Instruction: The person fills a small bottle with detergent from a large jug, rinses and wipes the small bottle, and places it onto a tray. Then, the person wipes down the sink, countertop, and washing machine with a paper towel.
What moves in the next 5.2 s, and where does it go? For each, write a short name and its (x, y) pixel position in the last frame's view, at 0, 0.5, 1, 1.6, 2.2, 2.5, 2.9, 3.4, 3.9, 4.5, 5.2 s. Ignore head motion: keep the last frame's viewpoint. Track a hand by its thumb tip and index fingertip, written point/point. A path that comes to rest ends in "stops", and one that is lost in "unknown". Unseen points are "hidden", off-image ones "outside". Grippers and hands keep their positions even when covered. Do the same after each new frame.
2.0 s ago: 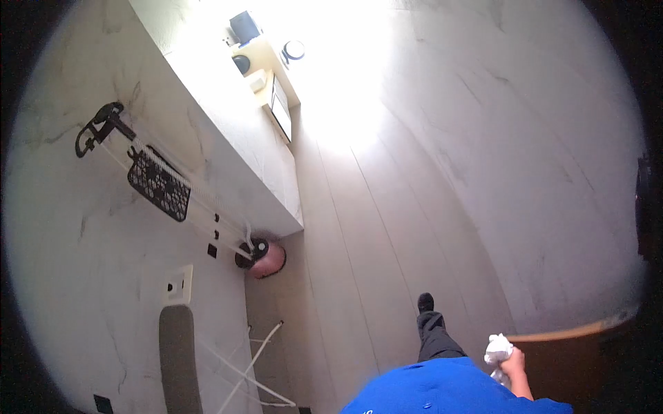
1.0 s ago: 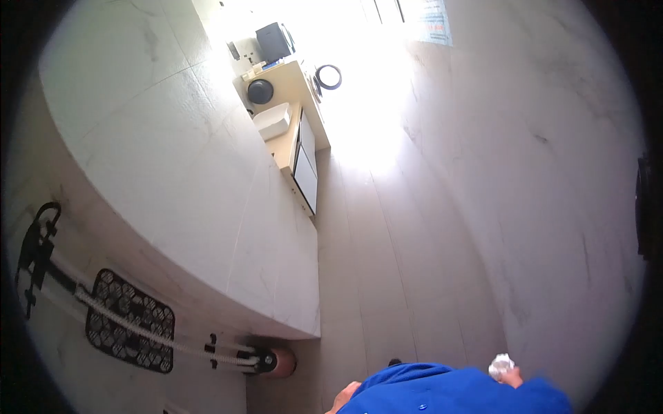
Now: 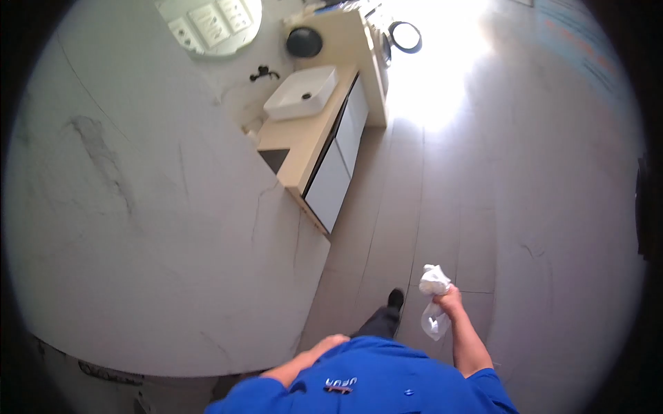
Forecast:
crumpled white paper towel and plastic wrap: (435, 290) (527, 302) (465, 123) (393, 103) (348, 80) (334, 77) (334, 77) hidden hidden hidden hidden
left hand: (347, 346)/(352, 342) (403, 239)/(400, 239) (439, 115)/(431, 125) (388, 80)/(388, 84) (347, 61)/(347, 66) (329, 54)/(324, 62) outside outside (340, 2)/(340, 3) (335, 3)/(335, 5) (337, 4)/(334, 5)
right hand: (436, 300)/(440, 289) (518, 314)/(523, 309) (466, 115)/(462, 110) (415, 87)/(419, 89) (422, 78)/(426, 80) (410, 57)/(412, 58) (392, 25)/(391, 24) (374, 1)/outside outside stops

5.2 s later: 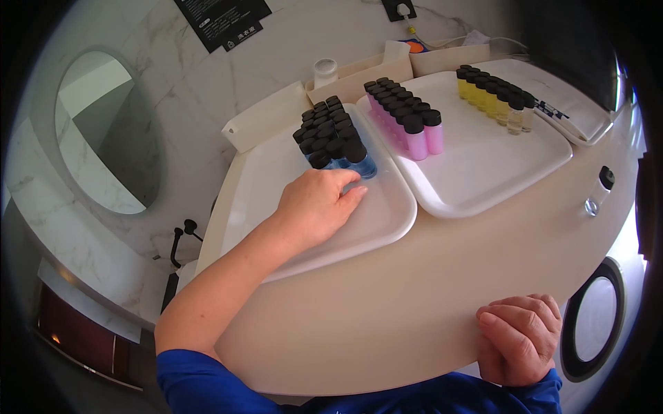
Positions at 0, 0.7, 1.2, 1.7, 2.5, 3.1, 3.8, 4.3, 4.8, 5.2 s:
small blue detergent bottle with black cap: (360, 160) (361, 163) (364, 173) (364, 167) stops
left hand: (360, 191)/(352, 183) (360, 166)/(331, 146) (359, 185)/(342, 141) (301, 161)/(277, 133) (309, 83)/(315, 101) (326, 71)/(331, 95) (310, 70)/(312, 88) (270, 99)/(288, 121) (279, 92)/(304, 115) (284, 89)/(319, 109)
right hand: (489, 324)/(488, 320) (493, 331)/(493, 324) (495, 336)/(500, 326) (493, 329)/(497, 320) (497, 316)/(504, 313) (502, 317)/(511, 306) (501, 327)/(512, 303) (503, 321)/(514, 304) stops

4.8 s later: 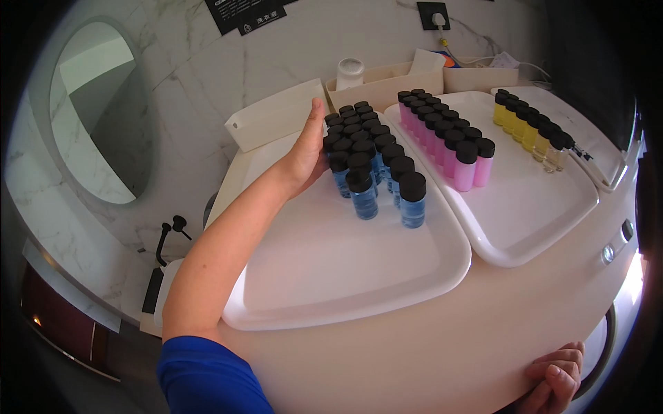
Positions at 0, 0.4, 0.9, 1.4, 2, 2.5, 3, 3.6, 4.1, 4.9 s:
small blue detergent bottle with black cap: (363, 195) (363, 195) (363, 195) (363, 195) (363, 195) (366, 198) (383, 208) stops
small blue detergent bottle with black cap: (342, 174) (342, 174) (341, 175) (344, 175) (352, 160) (352, 160) (352, 160) (352, 160) (352, 160) (347, 171)
left hand: (322, 92)/(335, 123) (327, 90)/(354, 118) (328, 90)/(345, 111) (334, 96)/(335, 127) (339, 106)/(337, 130) (354, 138)/(323, 150) (370, 187)/(350, 167) (388, 226)/(355, 185) (322, 131)/(312, 125) (342, 116)/(344, 121)

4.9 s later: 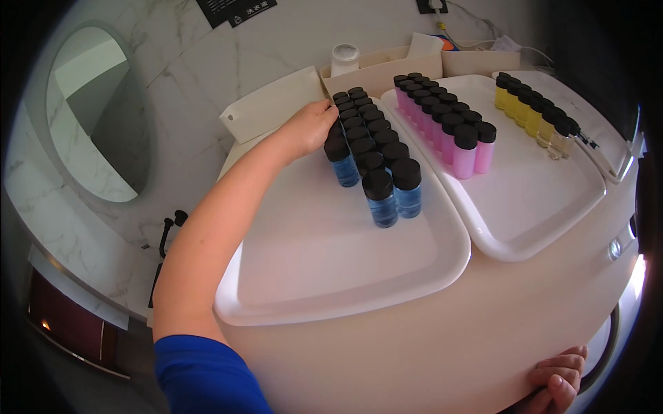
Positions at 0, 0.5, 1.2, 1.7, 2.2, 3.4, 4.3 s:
small blue detergent bottle with black cap: (342, 162) (347, 188) (351, 199) stops
left hand: (335, 105)/(338, 110) (341, 118)/(343, 125) (331, 100)/(329, 114) (329, 59)/(319, 76) (335, 89)/(336, 99) (373, 61)/(359, 86) (315, 51)/(318, 89)

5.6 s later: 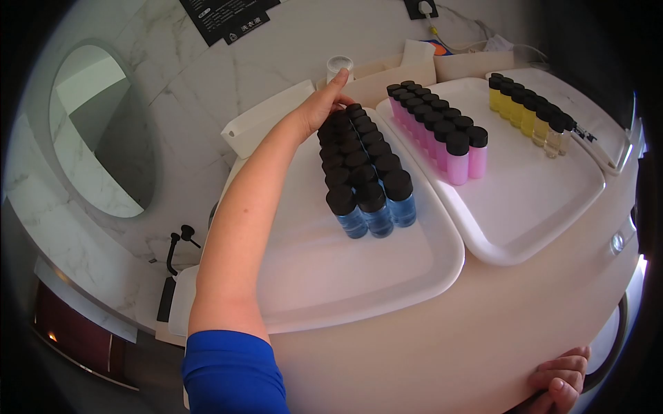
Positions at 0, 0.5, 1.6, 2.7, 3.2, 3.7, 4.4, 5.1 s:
left hand: (346, 69)/(357, 105) (353, 75)/(358, 108) (387, 233)/(362, 114) (411, 217)/(398, 112) (392, 227)/(374, 99) (387, 228)/(349, 100) (417, 254)/(369, 94) (584, 224)/(601, 154)
right hand: (549, 401)/(561, 382) (550, 400)/(564, 377) (551, 399)/(564, 376) (553, 399)/(565, 378) (554, 396)/(565, 379) (554, 399)/(567, 378) (558, 393)/(561, 386) (546, 383)/(557, 384)

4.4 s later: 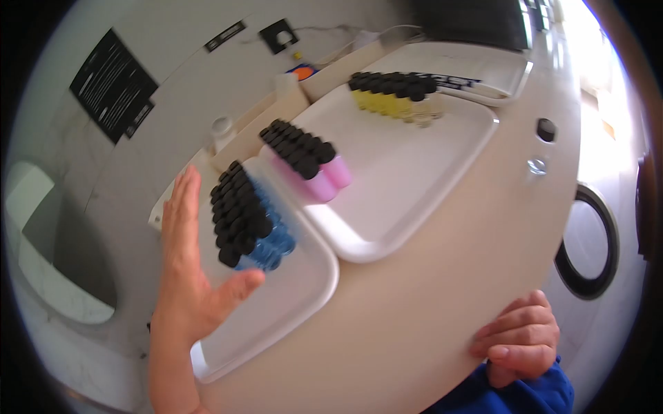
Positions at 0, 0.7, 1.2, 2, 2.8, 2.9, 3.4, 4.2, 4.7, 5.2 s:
small empty clear bottle with black cap: (541, 148) (541, 148) (541, 148) (541, 148) (541, 148) (541, 148) (541, 148) (538, 143) (523, 221) outside
left hand: (271, 279)/(195, 177) (461, 177)/(452, 100) (444, 109)/(375, 111) (446, 103)/(374, 94) (438, 109)/(362, 94) (440, 110)/(363, 95) (438, 110)/(358, 101) (561, 165)/(563, 132) (546, 261)/(562, 235) outside
right hand: (498, 358)/(497, 351) (488, 347)/(494, 348) (508, 355)/(498, 357) (505, 355)/(499, 358) (518, 357)/(516, 355) (520, 362)/(526, 354) (502, 361)/(503, 354) (499, 360)/(495, 361) (492, 358)/(491, 360) (455, 413)/outside

